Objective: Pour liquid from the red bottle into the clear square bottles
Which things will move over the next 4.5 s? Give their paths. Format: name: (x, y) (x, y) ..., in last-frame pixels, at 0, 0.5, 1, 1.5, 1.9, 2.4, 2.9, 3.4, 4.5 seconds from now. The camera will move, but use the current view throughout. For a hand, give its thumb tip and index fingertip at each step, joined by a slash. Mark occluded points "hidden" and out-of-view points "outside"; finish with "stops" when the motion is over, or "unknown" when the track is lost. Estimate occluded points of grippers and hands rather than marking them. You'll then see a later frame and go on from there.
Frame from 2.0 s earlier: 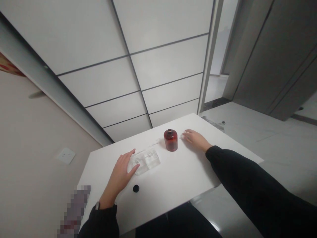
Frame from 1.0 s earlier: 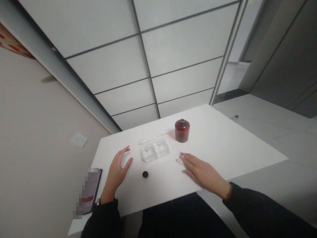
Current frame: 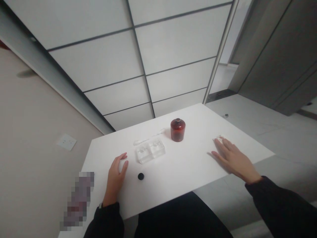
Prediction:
black bottle cap: (141, 177) (141, 177) (141, 177) (141, 177) (141, 177) (141, 177) (144, 170) (192, 115) (182, 112)
crumpled white tissue: (219, 140) (184, 168) (216, 129) (209, 124) stops
left hand: (128, 160)/(126, 155) (128, 161)/(127, 155) (130, 162)/(129, 155) (143, 165)/(135, 147) (145, 163)/(138, 145) (145, 163)/(135, 144) (129, 151)/(127, 146) (134, 163)/(127, 154) (118, 140)/(116, 138)
right hand: (213, 152)/(213, 140) (186, 201)/(182, 172) (207, 140)/(212, 128) (193, 135)/(192, 129) (159, 154)/(157, 135) (160, 152)/(158, 135) (144, 178)/(139, 180) (187, 119)/(189, 113) (180, 113)/(181, 111)

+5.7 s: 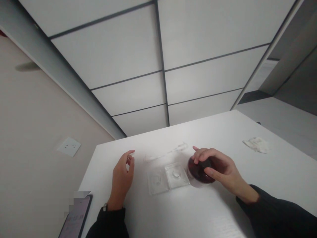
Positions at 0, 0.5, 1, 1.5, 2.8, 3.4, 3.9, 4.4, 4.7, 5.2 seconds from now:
translucent pump top with tube: (150, 158) (150, 158) (150, 158) (145, 163) (151, 181) (145, 179) (147, 180) (149, 180) (149, 180) (152, 181)
translucent pump top with tube: (182, 147) (182, 147) (182, 147) (182, 147) (182, 147) (185, 145) (189, 153) (186, 163) (184, 168) (178, 174)
left hand: (133, 158)/(133, 152) (133, 158)/(135, 153) (134, 158)/(137, 153) (150, 162)/(148, 155) (158, 184)/(157, 176) (153, 194)/(146, 160) (152, 195)/(145, 160) (154, 194)/(147, 161) (156, 194)/(148, 163) (158, 190)/(154, 173)
right hand: (201, 169)/(198, 161) (202, 178)/(201, 160) (207, 168)/(197, 166) (204, 173)/(196, 170) (220, 159)/(202, 156) (182, 149)/(181, 144) (185, 157)/(184, 157) unknown

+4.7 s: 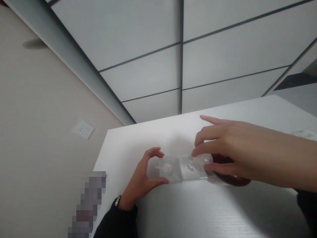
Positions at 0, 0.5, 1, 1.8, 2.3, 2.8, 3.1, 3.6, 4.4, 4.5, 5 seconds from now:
red bottle: (231, 173) (231, 173) (231, 173) (231, 173) (231, 173) (231, 173) (231, 173) (231, 173) (224, 169) (234, 171) (246, 187)
black bottle cap: (237, 163) (237, 163) (237, 163) (237, 163) (237, 163) (237, 163) (237, 163) (237, 163) (237, 163) (237, 163) (255, 172)
translucent pump top with tube: (160, 168) (164, 169) (164, 168) (167, 166) (166, 169) (166, 169) (165, 171) (166, 166) stops
translucent pump top with tube: (203, 160) (193, 165) (191, 167) (189, 167) (185, 167) (187, 168) (188, 166) (190, 162) stops
left hand: (168, 183)/(159, 150) (171, 180)/(165, 161) (170, 174)/(164, 160) (169, 175)/(162, 150) (169, 174)/(163, 150) (169, 176)/(165, 151) (168, 174)/(165, 150) (165, 183)/(154, 151) (174, 178)/(165, 155) (173, 183)/(159, 155) (266, 201)/(302, 195)
right hand: (202, 161)/(207, 168) (196, 159)/(191, 167) (194, 163)/(189, 167) (194, 167)/(182, 163) (192, 165)/(183, 163) (197, 166)/(181, 162) (197, 163)/(181, 164) (235, 184)/(239, 140) (215, 181)/(218, 149) (220, 183)/(224, 152) (226, 188)/(224, 156)

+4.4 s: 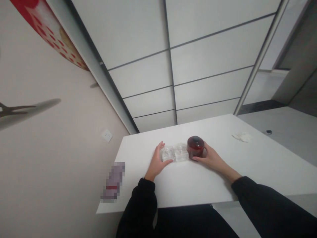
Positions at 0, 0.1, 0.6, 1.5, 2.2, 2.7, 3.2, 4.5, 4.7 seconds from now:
red bottle: (196, 147) (200, 147) (204, 152) (209, 133) (211, 132) (201, 133) stops
black bottle cap: (196, 139) (196, 139) (204, 142) (202, 127) (196, 122) (193, 164) (187, 177) (191, 181) (190, 179)
crumpled white tissue: (242, 137) (242, 137) (242, 137) (242, 137) (242, 137) (242, 137) (238, 135) (195, 158) (196, 159)
left hand: (171, 155)/(166, 143) (170, 155)/(163, 142) (203, 147)/(213, 143) (209, 131)/(207, 128) (205, 123)/(203, 123) (200, 165)/(198, 163) (191, 178)/(188, 178) (193, 179)/(203, 177) (204, 146)/(203, 133)
right hand: (193, 156)/(196, 141) (196, 157)/(198, 141) (198, 157)/(198, 143) (201, 144)/(205, 129) (202, 141)/(208, 127) (195, 138)/(195, 132) (233, 139)/(234, 133) (199, 171)/(194, 156) (198, 169)/(194, 157)

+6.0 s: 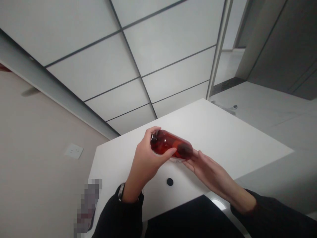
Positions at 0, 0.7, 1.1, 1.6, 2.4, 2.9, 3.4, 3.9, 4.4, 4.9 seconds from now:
red bottle: (171, 145) (139, 140) (134, 141) (137, 137) (184, 151) (181, 159) stops
crumpled white tissue: hidden (171, 155) (166, 131) (177, 156) (207, 122) (200, 125) (191, 129) stops
clear square bottle: (145, 159) (145, 159) (145, 159) (145, 159) (145, 159) (145, 159) (143, 165) stops
left hand: (172, 148)/(161, 130) (145, 143)/(122, 123) (143, 145)/(116, 123) (143, 140)/(120, 119) (194, 165)/(183, 134) (145, 168)/(129, 149) (149, 169)/(142, 154) (148, 172)/(142, 158) (149, 174)/(143, 158) (150, 174)/(144, 158)
right hand: (197, 152)/(178, 145) (180, 170)/(172, 162) (167, 144)/(162, 137) (188, 180)/(179, 160) (207, 127)/(206, 125) (188, 128)/(193, 134) (134, 163)/(139, 155) (143, 155)/(139, 155) (141, 157)/(139, 157) (142, 159)/(139, 159)

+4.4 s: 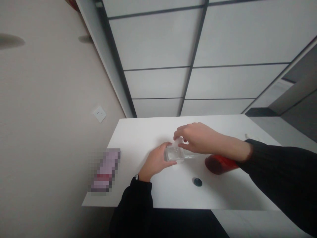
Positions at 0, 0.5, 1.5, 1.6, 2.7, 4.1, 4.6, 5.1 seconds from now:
clear square bottle: (173, 153) (173, 153) (174, 153) (174, 153) (174, 155) (176, 160) stops
translucent pump top with tube: (178, 142) (179, 143) (179, 142) (179, 143) (186, 133) (176, 126) (178, 130) (178, 130)
left hand: (176, 163)/(173, 145) (177, 164)/(174, 146) (177, 163)/(174, 145) (177, 163)/(174, 146) (175, 164)/(173, 145) (177, 171)/(172, 139) (190, 154)/(188, 144) (190, 154)/(189, 139)
right hand: (182, 143)/(176, 142) (182, 145)/(176, 144) (183, 144)/(176, 143) (183, 144)/(176, 143) (185, 133)/(183, 133) (179, 128)/(178, 129) (195, 145)/(194, 142) (195, 146)/(189, 140)

